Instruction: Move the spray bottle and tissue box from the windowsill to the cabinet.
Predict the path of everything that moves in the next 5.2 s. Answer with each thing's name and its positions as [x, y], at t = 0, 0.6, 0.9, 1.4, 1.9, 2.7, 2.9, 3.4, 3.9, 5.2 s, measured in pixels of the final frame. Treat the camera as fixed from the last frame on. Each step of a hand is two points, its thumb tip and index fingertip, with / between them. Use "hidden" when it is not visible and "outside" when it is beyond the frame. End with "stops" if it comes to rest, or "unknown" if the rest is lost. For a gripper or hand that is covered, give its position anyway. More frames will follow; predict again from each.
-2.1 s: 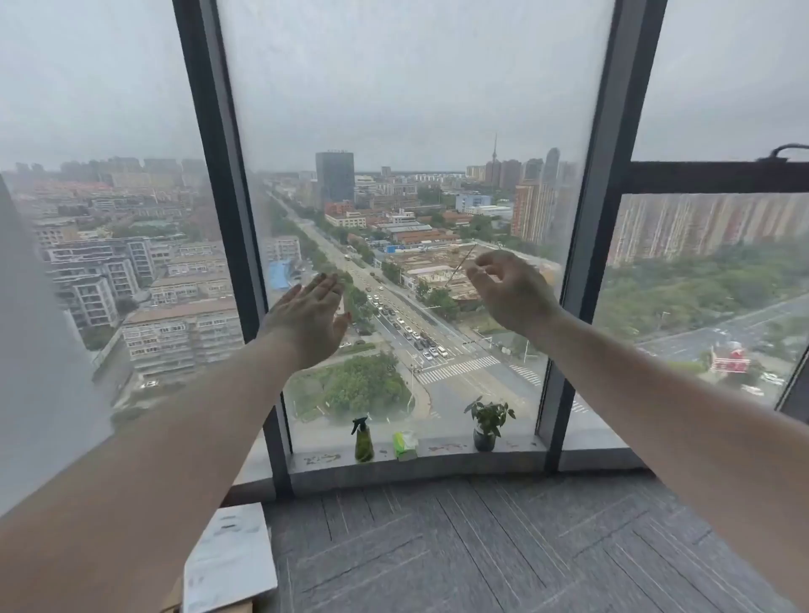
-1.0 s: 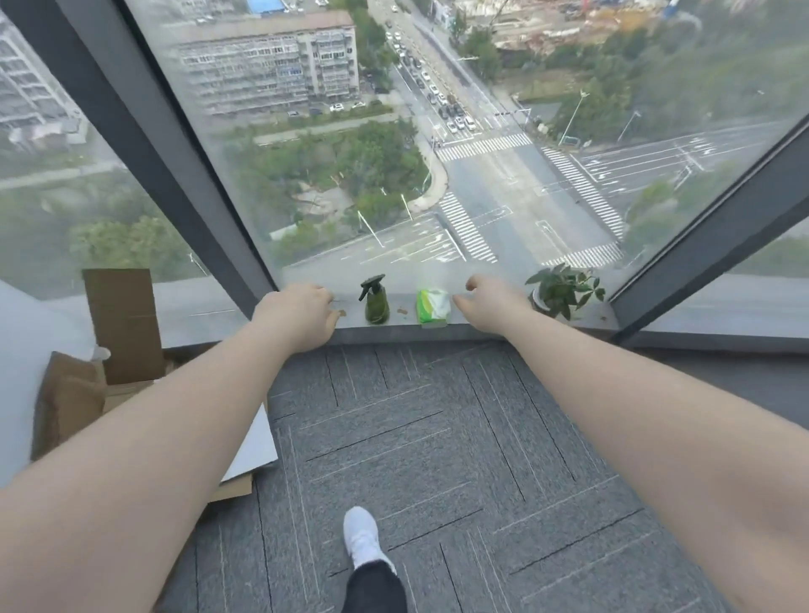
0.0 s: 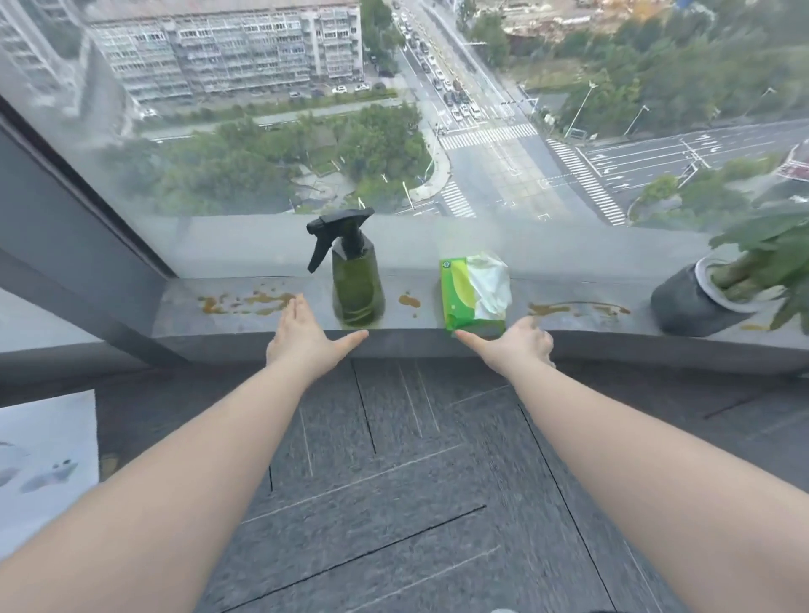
green spray bottle: [355, 276] [356, 267] [356, 265] [337, 196] hidden hidden hidden hidden hidden hidden
green tissue pack: [474, 293] [470, 290] [469, 289] [494, 242] hidden hidden hidden hidden hidden hidden
left hand: [366, 328]/[296, 289] [382, 293]/[345, 277] [379, 290]/[348, 275] [385, 261]/[331, 238] unknown
right hand: [456, 330]/[526, 327] [447, 317]/[501, 310] [453, 316]/[494, 308] [477, 288]/[536, 285] unknown

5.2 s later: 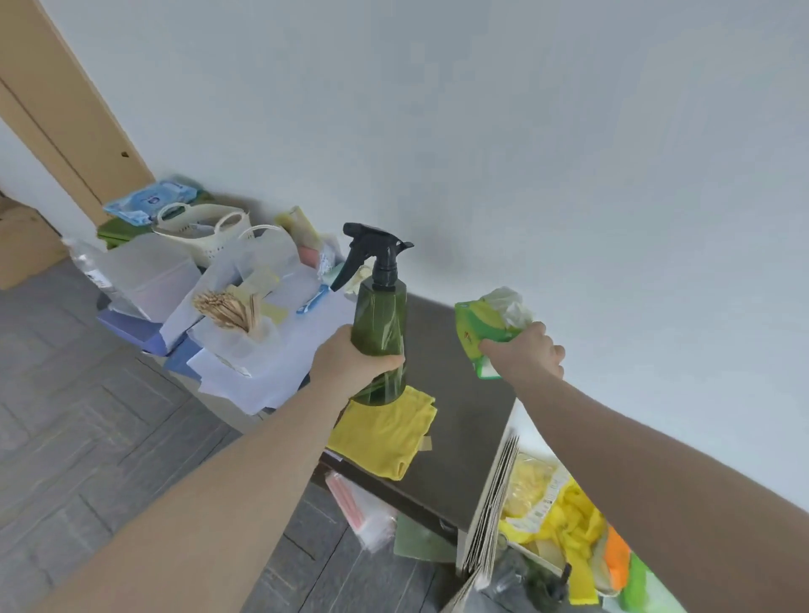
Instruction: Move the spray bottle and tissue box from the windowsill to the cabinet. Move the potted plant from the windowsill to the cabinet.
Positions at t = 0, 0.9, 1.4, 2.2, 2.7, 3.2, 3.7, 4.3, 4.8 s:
green spray bottle: [380, 316] [408, 264] [408, 269] [406, 284] hidden hidden hidden hidden hidden
green tissue pack: [490, 327] [453, 292] [455, 297] [471, 324] hidden hidden hidden hidden hidden
left hand: [406, 357]/[372, 340] [420, 305]/[410, 288] [423, 304]/[415, 291] [563, 416]/[539, 413] unknown
right hand: [488, 346]/[523, 340] [460, 327]/[495, 332] [452, 334]/[497, 342] [665, 533]/[668, 543] unknown

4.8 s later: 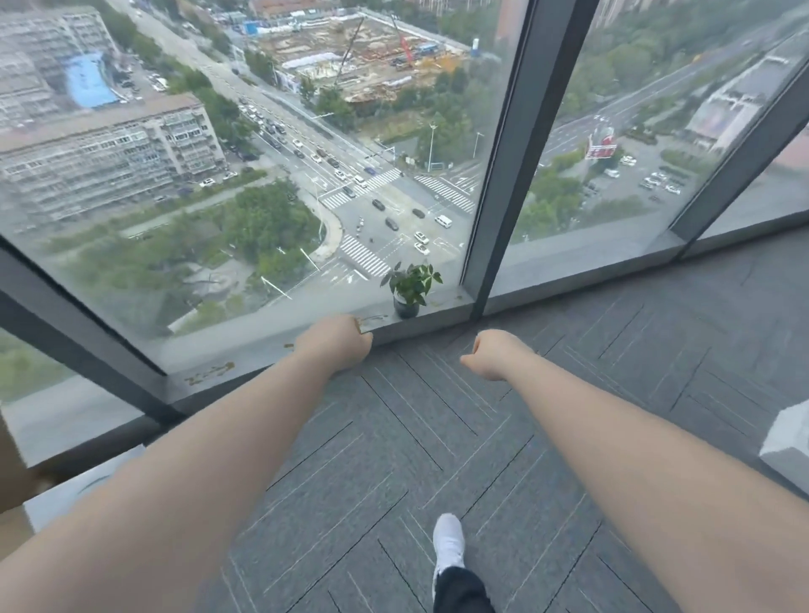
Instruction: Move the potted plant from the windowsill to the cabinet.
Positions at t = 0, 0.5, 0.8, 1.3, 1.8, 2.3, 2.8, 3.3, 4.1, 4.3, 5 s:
potted plant: [408, 291] [408, 291] [408, 291] [408, 291] [407, 292] [412, 290] [410, 249] [390, 109] [115, 114] outside hidden
left hand: [368, 330]/[354, 339] [381, 261]/[373, 270] [384, 277]/[372, 278] [400, 317]/[387, 308] [408, 314]/[391, 304] [408, 308]/[400, 301] [407, 268]/[394, 259] [382, 147]/[366, 127] [168, 207]/[107, 162] outside unknown
right hand: [463, 355]/[477, 354] [447, 273]/[458, 277] [443, 282]/[450, 285] [438, 317]/[441, 318] [415, 313]/[421, 303] [418, 306]/[417, 300] [416, 270]/[416, 268] [402, 148]/[402, 150] [214, 198]/[209, 198] outside unknown

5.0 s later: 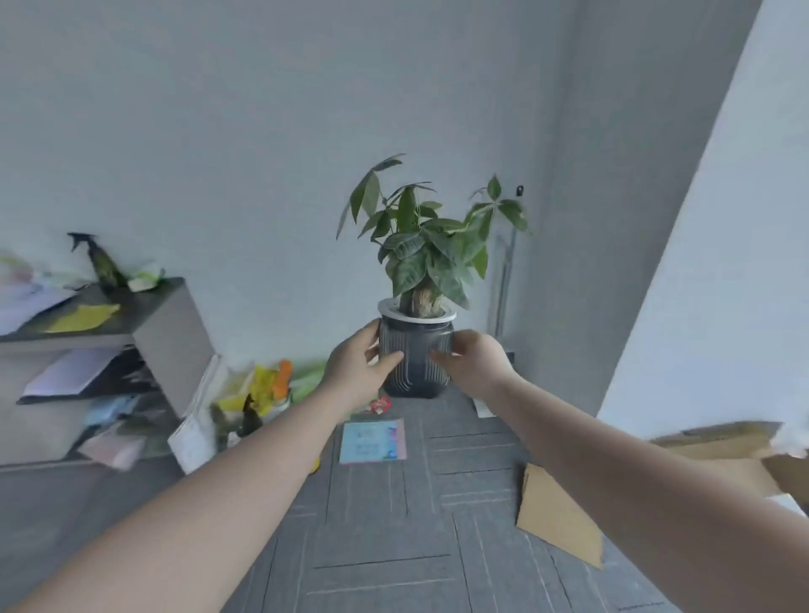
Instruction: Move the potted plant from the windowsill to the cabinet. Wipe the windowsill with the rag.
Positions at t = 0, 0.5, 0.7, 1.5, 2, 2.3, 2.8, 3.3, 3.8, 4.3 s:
potted plant: [420, 297] [179, 275] [109, 271] [28, 245] [49, 242] [77, 248] [92, 263] stops
left hand: [400, 354]/[394, 321] [180, 321]/[172, 302] [113, 319]/[107, 300] [29, 277]/[29, 267] [46, 268]/[50, 259] [70, 273]/[75, 263] [82, 287]/[87, 278] [80, 293]/[86, 288] [80, 319]/[84, 315] [80, 308]/[70, 300]
right hand: [430, 350]/[443, 366] [202, 310]/[209, 316] [136, 306]/[146, 310] [48, 270]/[56, 274] [63, 263]/[69, 266] [83, 268]/[88, 272] [95, 282]/[105, 280] [98, 293]/[108, 292] [95, 316]/[105, 316] [105, 306]/[107, 307]

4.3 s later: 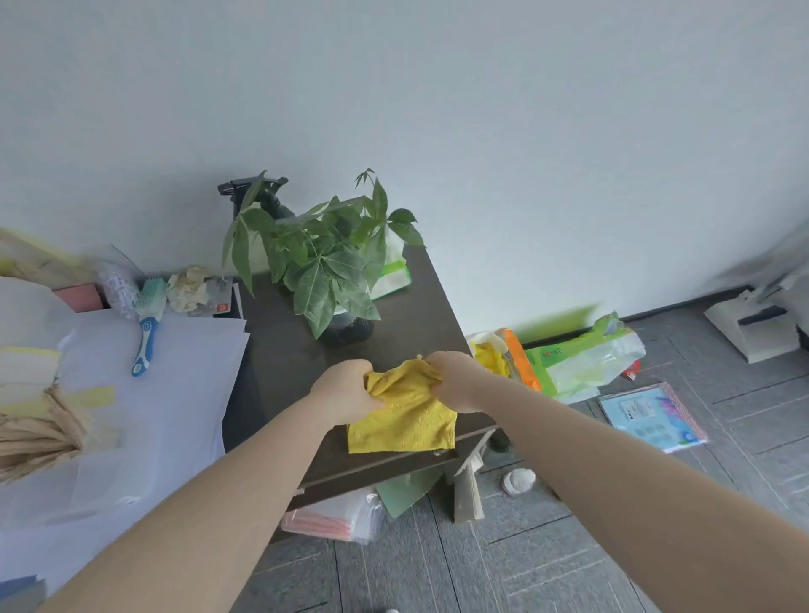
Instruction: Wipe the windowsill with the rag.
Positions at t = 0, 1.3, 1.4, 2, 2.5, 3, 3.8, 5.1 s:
yellow rag: [404, 408] outside outside outside outside outside outside outside
left hand: [385, 401]/[362, 391] outside outside outside outside outside outside outside
right hand: [441, 383]/[435, 380] outside outside unknown

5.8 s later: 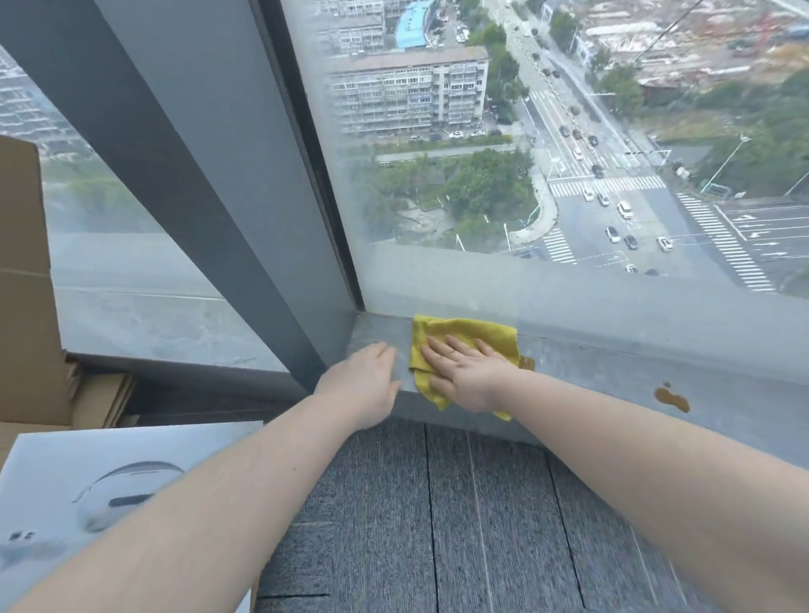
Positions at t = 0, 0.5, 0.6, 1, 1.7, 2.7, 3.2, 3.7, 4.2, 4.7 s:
yellow rag: [465, 358] [506, 363] [502, 363] [622, 385] [737, 413] [744, 417] outside outside outside outside
left hand: [398, 375]/[389, 347] [440, 383]/[432, 343] [442, 383]/[432, 344] [450, 381]/[434, 342] [582, 412]/[567, 348] [578, 417]/[567, 342] outside/[781, 379] outside outside outside
right hand: [429, 377]/[422, 343] [463, 379]/[460, 341] [460, 380]/[456, 342] [581, 398]/[578, 357] [683, 413]/[688, 374] [693, 410]/[696, 379] outside outside outside outside

